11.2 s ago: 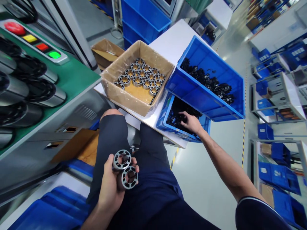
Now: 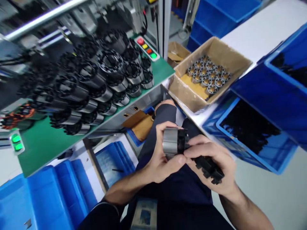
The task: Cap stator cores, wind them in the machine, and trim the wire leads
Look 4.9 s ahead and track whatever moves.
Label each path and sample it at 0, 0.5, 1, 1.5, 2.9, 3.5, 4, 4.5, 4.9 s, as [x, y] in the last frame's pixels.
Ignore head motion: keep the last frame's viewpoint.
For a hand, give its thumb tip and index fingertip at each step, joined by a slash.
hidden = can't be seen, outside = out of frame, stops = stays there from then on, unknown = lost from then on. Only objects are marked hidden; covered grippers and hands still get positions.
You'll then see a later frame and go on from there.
steel stator core: [170, 141] [166, 141] [171, 139] [171, 140] hidden [167, 124] [168, 142] [176, 138] [177, 139]
steel stator core: [172, 155] [172, 157] [172, 159] [171, 160] hidden [183, 142] [173, 159] [177, 153] [176, 154]
black plastic end cap: [183, 141] [177, 142] [181, 141] [179, 143] hidden [174, 121] hidden hidden hidden
black plastic end cap: [210, 169] [211, 157] [203, 150] [198, 149] [181, 145] [188, 137] hidden hidden hidden
left hand: [185, 157]/[176, 130] [179, 156]/[171, 130] [167, 140]/[176, 130] [167, 141]/[178, 134] unknown
right hand: [181, 163]/[182, 157] [204, 149]/[202, 150] [179, 158]/[183, 137] [183, 153]/[180, 139] [180, 156]/[185, 134] [178, 152]/[186, 128] [168, 165]/[173, 143] [216, 124]/[218, 120] [221, 125]/[223, 122]

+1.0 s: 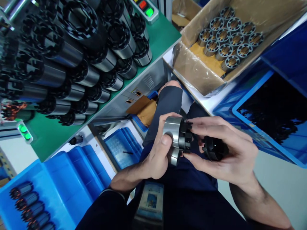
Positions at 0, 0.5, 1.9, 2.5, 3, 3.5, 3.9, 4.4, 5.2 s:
steel stator core: [173, 131] [173, 132] hidden [167, 112] [170, 132] [181, 126] [182, 127] [184, 128] [191, 128]
steel stator core: [174, 156] [172, 156] hidden [188, 135] [175, 151] [181, 142] [180, 144] [180, 145] [188, 147]
black plastic end cap: [185, 134] [183, 136] hidden [176, 108] hidden hidden hidden hidden [183, 124]
black plastic end cap: [214, 148] [208, 145] [185, 138] [195, 128] hidden hidden hidden hidden hidden
black plastic end cap: hidden hidden hidden hidden hidden hidden hidden [239, 111] [238, 126]
right hand: [183, 153]/[188, 130] [187, 146]/[184, 134] [184, 150]/[191, 126] [182, 147]/[193, 117] [170, 158]/[177, 133] [230, 108]/[233, 104] [237, 110]/[239, 105] [229, 112]/[232, 108] [241, 119]/[249, 115]

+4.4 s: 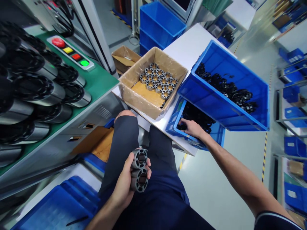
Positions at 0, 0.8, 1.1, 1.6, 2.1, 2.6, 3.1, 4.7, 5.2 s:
steel stator core: [140, 158] [142, 160] [133, 162] [128, 164] [124, 171] [128, 177] [130, 171] [71, 229] outside
steel stator core: [140, 180] [140, 184] [131, 182] [127, 192] hidden hidden hidden outside outside
black plastic end cap: hidden [133, 159] [121, 163] [115, 166] [109, 174] [112, 180] [116, 174] hidden hidden
black plastic end cap: [182, 126] [175, 145] [143, 162] [138, 162] [135, 169] [140, 175] [139, 170] [90, 213] outside
black plastic end cap: hidden [187, 150] [163, 161] [154, 168] [149, 175] [149, 174] [149, 174] outside outside
left hand: [136, 151]/[148, 161] [135, 166]/[144, 151] [141, 176]/[137, 149] [121, 168]/[131, 150] [132, 189]/[123, 154] [137, 198]/[126, 160] [135, 193]/[130, 157] unknown
right hand: [177, 129]/[178, 124] [175, 139]/[178, 135] [143, 171]/[138, 154] [136, 182]/[132, 155] [137, 185]/[129, 169] [142, 188]/[134, 172] [136, 189]/[133, 169] outside outside

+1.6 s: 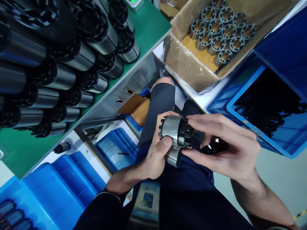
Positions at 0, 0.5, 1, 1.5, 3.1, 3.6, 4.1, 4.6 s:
steel stator core: [171, 130] [168, 136] [173, 143] [173, 138] [132, 167] [130, 193] [83, 214] hidden
steel stator core: [173, 156] hidden hidden hidden [145, 221] outside outside outside
black plastic end cap: [162, 128] [158, 134] [162, 141] [163, 136] hidden hidden hidden hidden
black plastic end cap: [185, 132] [182, 138] [188, 145] [184, 140] [146, 161] [141, 191] [89, 209] hidden
black plastic end cap: [215, 146] [208, 151] [205, 150] [202, 149] [169, 197] outside outside outside
left hand: [170, 132]/[177, 118] [184, 157]/[170, 119] [191, 169]/[176, 126] [187, 162]/[176, 124] [76, 218]/[143, 151] [88, 213]/[147, 180] outside/[54, 217] unknown
right hand: [182, 151]/[189, 122] [182, 153]/[189, 137] [188, 158]/[197, 143] [180, 157]/[186, 138] [173, 203]/[167, 201] outside outside outside

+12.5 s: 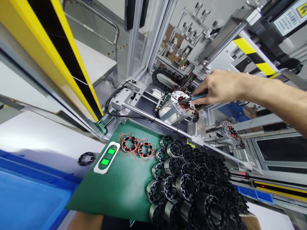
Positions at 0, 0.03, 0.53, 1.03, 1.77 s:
blue-handled wire cutters: [194, 99] [194, 99] outside [247, 229] [230, 208]

